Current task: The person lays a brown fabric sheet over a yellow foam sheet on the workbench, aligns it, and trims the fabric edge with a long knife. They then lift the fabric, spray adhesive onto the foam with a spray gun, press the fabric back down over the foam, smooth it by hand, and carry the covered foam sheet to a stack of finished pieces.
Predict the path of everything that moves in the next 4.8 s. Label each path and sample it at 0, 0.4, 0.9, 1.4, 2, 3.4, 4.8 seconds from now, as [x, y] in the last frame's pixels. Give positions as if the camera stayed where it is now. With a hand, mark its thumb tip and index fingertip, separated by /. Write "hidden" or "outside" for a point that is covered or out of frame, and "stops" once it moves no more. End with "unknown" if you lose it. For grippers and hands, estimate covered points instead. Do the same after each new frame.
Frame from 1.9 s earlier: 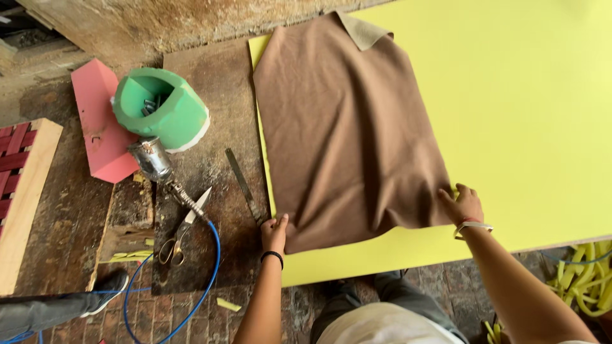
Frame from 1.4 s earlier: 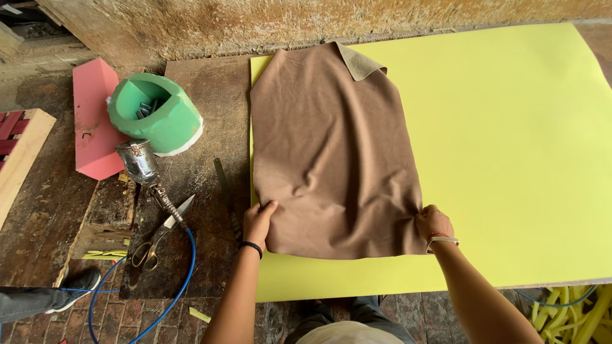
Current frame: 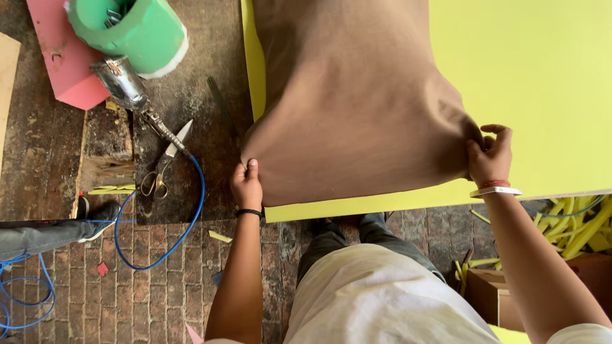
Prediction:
brown fabric sheet: [349, 81] [349, 105] [355, 106] [354, 109] [353, 105] [354, 74] [346, 91]
left hand: [252, 160]/[255, 161] [268, 177]/[267, 184] [274, 178]/[265, 185] [268, 185]/[262, 190] [269, 196]/[260, 201] [268, 82]/[257, 86] [414, 125]/[412, 94]
right hand: [472, 142]/[487, 130] [439, 162]/[457, 164] [458, 164]/[469, 169] [456, 170]/[470, 174] [456, 175]/[470, 181] [425, 45]/[436, 40] [460, 192]/[470, 187]

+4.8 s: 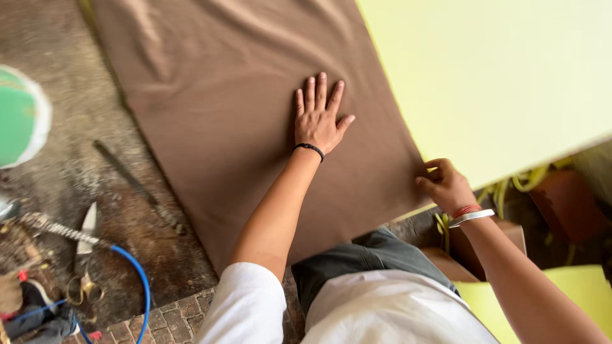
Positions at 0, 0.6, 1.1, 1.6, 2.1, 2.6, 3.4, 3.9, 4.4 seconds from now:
brown fabric sheet: [263, 96] [260, 88] [259, 77] [260, 67] [248, 51] [257, 58] [263, 66] [255, 63] [253, 54]
left hand: [352, 118]/[340, 82] [374, 193]/[366, 160] [193, 97]/[157, 79] [183, 85]/[145, 65] [183, 86]/[147, 66] outside outside outside outside
right hand: [421, 179]/[429, 167] [414, 178]/[415, 166] [273, 113]/[261, 81] outside outside outside outside outside outside

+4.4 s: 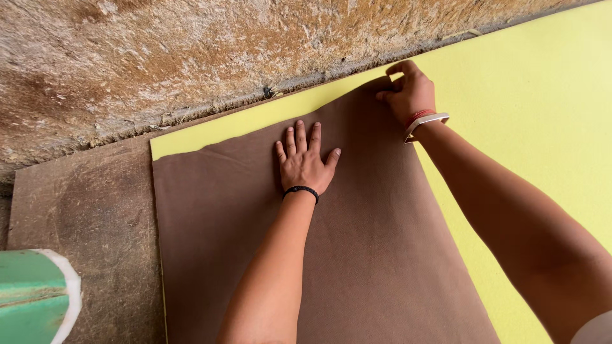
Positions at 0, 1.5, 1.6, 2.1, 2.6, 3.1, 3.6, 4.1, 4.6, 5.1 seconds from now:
brown fabric sheet: [320, 263] [285, 272] stops
long flat metal knife: outside outside outside outside outside outside [390, 301] [413, 142] [389, 110] [393, 130]
left hand: [336, 151]/[315, 122] outside outside outside outside outside outside [409, 208]/[388, 175] stops
right hand: [380, 100]/[391, 79] outside outside outside outside outside outside [428, 187]/[427, 164] [404, 157]/[401, 135] [409, 174]/[403, 150]

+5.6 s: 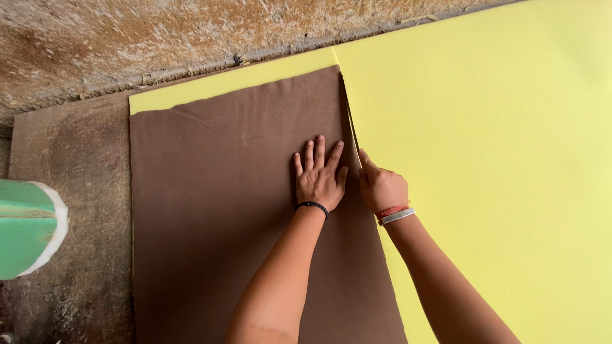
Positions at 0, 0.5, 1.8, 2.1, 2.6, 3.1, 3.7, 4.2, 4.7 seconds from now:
brown fabric sheet: [253, 215] [253, 215] [253, 215] [253, 215] [253, 215] [253, 215] [253, 215] [253, 215] [250, 227]
large yellow foam sheet: [488, 172] [488, 172] [488, 172] [475, 171] [476, 174] [513, 168] outside outside outside
yellow foam panel: hidden hidden hidden hidden [274, 287] [274, 287] [274, 287] [274, 287] [252, 280]
long flat metal knife: [352, 124] [376, 216] outside outside outside outside outside [562, 280] [403, 248]
left hand: [344, 169]/[339, 141] [349, 187]/[341, 159] outside outside outside outside outside outside outside
right hand: [365, 175]/[361, 155] [392, 273]/[389, 246] outside outside outside outside outside [530, 318]/[531, 311] [386, 271]/[371, 273]

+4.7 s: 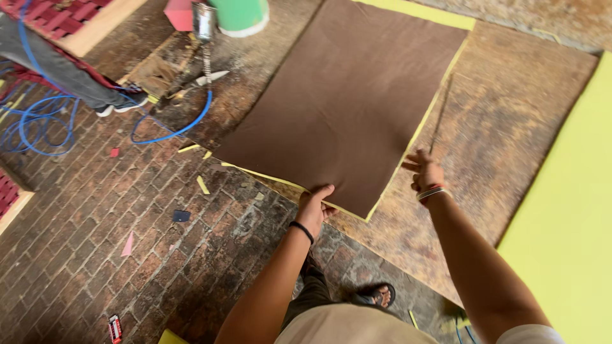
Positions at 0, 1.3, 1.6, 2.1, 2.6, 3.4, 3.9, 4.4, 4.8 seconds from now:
brown fabric sheet: [349, 105] [367, 155] [363, 158] [357, 145] stops
yellow foam panel: [352, 101] [375, 160] [371, 163] [360, 149] stops
long flat metal knife: [440, 122] [373, 169] [322, 196] [428, 213] [531, 165] [509, 171] [487, 204] [434, 288] outside
left hand: [330, 186]/[331, 188] [246, 112]/[248, 111] [259, 131]/[253, 111] [375, 209]/[385, 182] [483, 165]/[495, 146] [488, 160]/[502, 143] [434, 241]/[452, 213] [411, 281]/[433, 246] [403, 275]/[431, 247]
right hand: [418, 144]/[404, 154] [345, 202]/[346, 210] [331, 243]/[330, 240] [400, 257]/[405, 253] [478, 213]/[491, 208] [456, 226]/[469, 214] [436, 259]/[449, 247] outside/[401, 331] outside

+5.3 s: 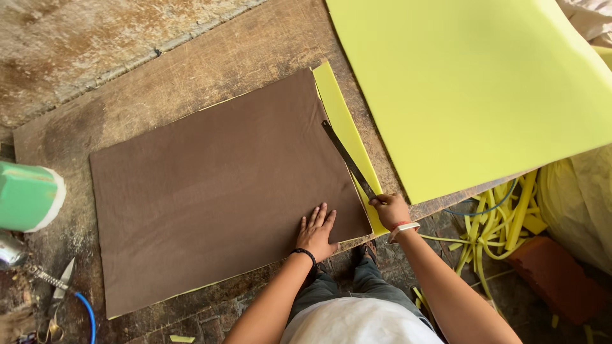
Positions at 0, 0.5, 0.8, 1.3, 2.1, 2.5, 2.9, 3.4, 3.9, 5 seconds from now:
brown fabric sheet: [225, 191] [225, 191] [225, 191] [225, 191] [276, 162] [321, 146] [331, 135] stops
narrow yellow foam strip: [351, 143] [532, 76] [512, 160] [512, 160] [512, 160] [512, 160] hidden hidden hidden hidden
long flat metal knife: [350, 162] [493, 111] [332, 130] [280, 144] [280, 144] hidden hidden hidden hidden hidden
metal spray gun with blue hose: [19, 261] [19, 261] [19, 261] [19, 261] [19, 261] [19, 261] [19, 261] [7, 253] [14, 239] [118, 119]
left hand: [338, 247]/[334, 209] [337, 227]/[336, 225] [345, 215]/[342, 207] [203, 256]/[188, 255] [224, 236]/[221, 233] [233, 232]/[234, 227] [173, 252]/[170, 248] [87, 253]/[75, 261] [112, 255]/[104, 254] [180, 304]/[185, 319]
right hand: [374, 200]/[374, 199] [489, 174]/[488, 172] [365, 163]/[362, 164] [289, 189]/[288, 182] [214, 217]/[220, 207] [357, 158]/[368, 145] [213, 207]/[208, 200] [113, 255]/[112, 251] [80, 263]/[86, 232] [156, 142]/[160, 137]

